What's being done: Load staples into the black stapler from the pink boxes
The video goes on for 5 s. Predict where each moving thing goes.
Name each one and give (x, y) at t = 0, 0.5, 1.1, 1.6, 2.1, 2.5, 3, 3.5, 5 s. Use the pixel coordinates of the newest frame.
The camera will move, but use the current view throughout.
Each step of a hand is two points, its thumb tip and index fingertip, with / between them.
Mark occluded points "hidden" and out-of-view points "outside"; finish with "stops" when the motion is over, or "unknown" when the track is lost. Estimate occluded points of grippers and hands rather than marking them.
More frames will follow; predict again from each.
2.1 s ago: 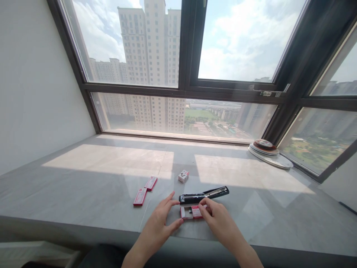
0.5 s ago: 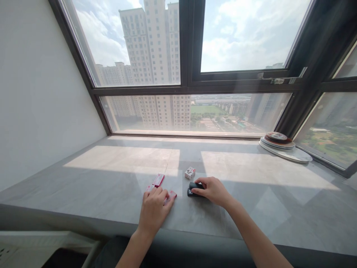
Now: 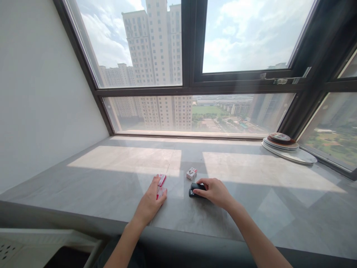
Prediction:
black stapler: (199, 191) (213, 193) (168, 191) (157, 184) stops
pink staple box with sliding tray: (161, 194) hidden hidden hidden (148, 190) stops
small white patterned box: (192, 173) (192, 172) (163, 182) (151, 177) stops
left hand: (164, 190)/(162, 177) (192, 180)/(192, 169) (161, 191)/(165, 183) (147, 182)/(150, 174) (195, 199)/(194, 185) (196, 199)/(193, 185) unknown
right hand: (196, 191)/(199, 189) (210, 187)/(217, 201) (166, 194)/(165, 193) (157, 187)/(162, 180) (214, 202)/(214, 188) unknown

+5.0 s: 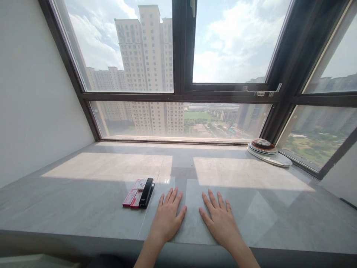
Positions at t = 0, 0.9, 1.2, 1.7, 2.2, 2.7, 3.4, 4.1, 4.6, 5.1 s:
black stapler: (147, 193) (147, 193) (147, 193) (166, 187) (189, 195) (193, 193) stops
pink staple box with sliding tray: (137, 199) (137, 199) (137, 199) (137, 199) (137, 199) (159, 205) (193, 212) (186, 213) (197, 212) (191, 218)
silver strip of staples: hidden hidden hidden hidden hidden hidden hidden hidden (204, 209) (196, 212)
left hand: (185, 207)/(184, 192) (185, 207)/(184, 193) (184, 223)/(186, 205) (178, 244)/(183, 227) (188, 215)/(191, 201) (157, 202)/(154, 189) (185, 220)/(186, 202) (183, 219)/(185, 201) (181, 210)/(181, 202) (178, 200)/(175, 190)

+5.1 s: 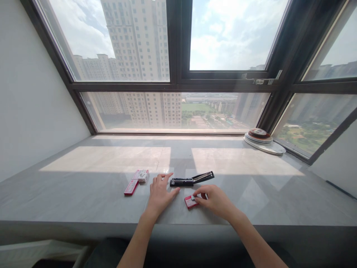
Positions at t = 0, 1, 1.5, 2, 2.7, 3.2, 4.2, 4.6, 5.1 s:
black stapler: (192, 181) (192, 186) (188, 188) (187, 187) (195, 192) (191, 192) stops
pink staple box with sliding tray: (192, 202) (192, 202) (192, 202) (192, 202) (181, 198) (184, 202) stops
pink staple box: (131, 188) (131, 188) (131, 188) (131, 188) (131, 188) (132, 186) (184, 196) stops
pink staple box: (137, 176) (137, 176) (137, 176) (137, 176) (137, 176) (137, 176) (137, 176) (135, 183) (177, 192)
silver strip of staples: (194, 197) (177, 190) hidden hidden hidden hidden hidden hidden hidden
left hand: (177, 188)/(174, 179) (179, 196)/(177, 190) (180, 196)/(178, 191) (173, 195)/(176, 190) (181, 207)/(181, 181) (141, 184)/(135, 179) (172, 185)/(174, 174) (133, 192)/(133, 185) (179, 202)/(178, 182)
right hand: (197, 199)/(195, 199) (186, 196)/(183, 192) (197, 182)/(195, 178) (188, 189)/(188, 185) (196, 191)/(192, 189) (196, 188)/(196, 183) (195, 191)/(194, 187) stops

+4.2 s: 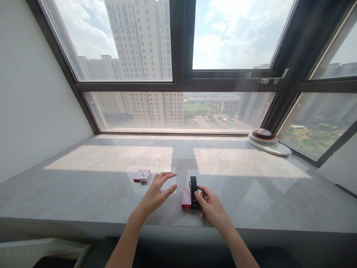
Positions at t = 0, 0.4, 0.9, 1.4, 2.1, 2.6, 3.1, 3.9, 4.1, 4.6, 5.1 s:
black stapler: (194, 192) (193, 191) (193, 192) (194, 191) (195, 190) (252, 183) (271, 185) stops
pink staple box with sliding tray: (186, 204) (186, 204) (186, 204) (186, 204) (187, 203) (248, 193) (263, 192) stops
pink staple box: (186, 196) (186, 196) (186, 196) (186, 196) (187, 198) (249, 190) (264, 188) stops
pink staple box: (138, 176) (137, 183) (178, 192) (186, 193) (187, 191) (248, 185) (265, 185) stops
small white patterned box: (145, 176) (145, 176) (145, 176) (152, 172) hidden hidden hidden (253, 176) stops
left hand: (173, 185)/(176, 174) (134, 192)/(134, 184) (181, 203)/(179, 182) (160, 172)/(158, 170) (185, 179)/(186, 181) (240, 174)/(234, 173) unknown
right hand: (197, 192)/(196, 188) (196, 192)/(195, 188) (196, 192)/(195, 187) (194, 195)/(198, 184) (190, 208)/(189, 190) (252, 199)/(247, 190) (278, 197)/(277, 177) (198, 193)/(201, 179) stops

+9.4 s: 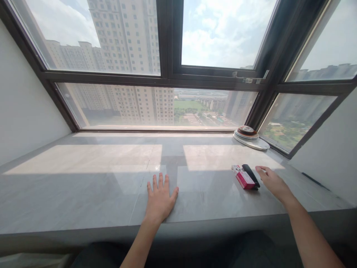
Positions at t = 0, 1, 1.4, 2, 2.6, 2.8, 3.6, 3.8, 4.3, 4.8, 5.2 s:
black stapler: (251, 176) (193, 187) (196, 189) (196, 190) (212, 195) (211, 193) (179, 181) (190, 183) (193, 184) (192, 183) (190, 182)
pink staple box with sliding tray: (245, 183) (167, 190) (166, 188) (166, 188) (192, 187) (186, 199) (186, 199) (186, 199) (182, 199) (185, 200) (180, 201)
pink staple box: (245, 180) (167, 187) (147, 181) (141, 184) (136, 188) stops
pink staple box: (247, 177) (168, 182) (148, 176) stops
small white patterned box: (236, 170) (236, 170) (236, 170) (236, 170) (195, 166) (188, 163) (185, 165) stops
left hand: (177, 189)/(169, 176) (171, 185)/(166, 177) (150, 176)/(146, 174) (155, 186)/(151, 180) (199, 173)/(200, 172) (194, 174)/(193, 168) (178, 207)/(178, 191) (180, 209)/(178, 190) (179, 206)/(178, 197) (175, 206)/(175, 197) (175, 205)/(176, 197)
right hand: (255, 169)/(255, 170) (193, 183)/(191, 187) (197, 186)/(195, 187) (194, 187)/(198, 180) (210, 196)/(213, 191) (210, 194)/(212, 188) (175, 180)/(178, 177) (203, 168)/(198, 169) (190, 192)/(192, 201) (190, 187)/(189, 189) (180, 184)/(179, 188)

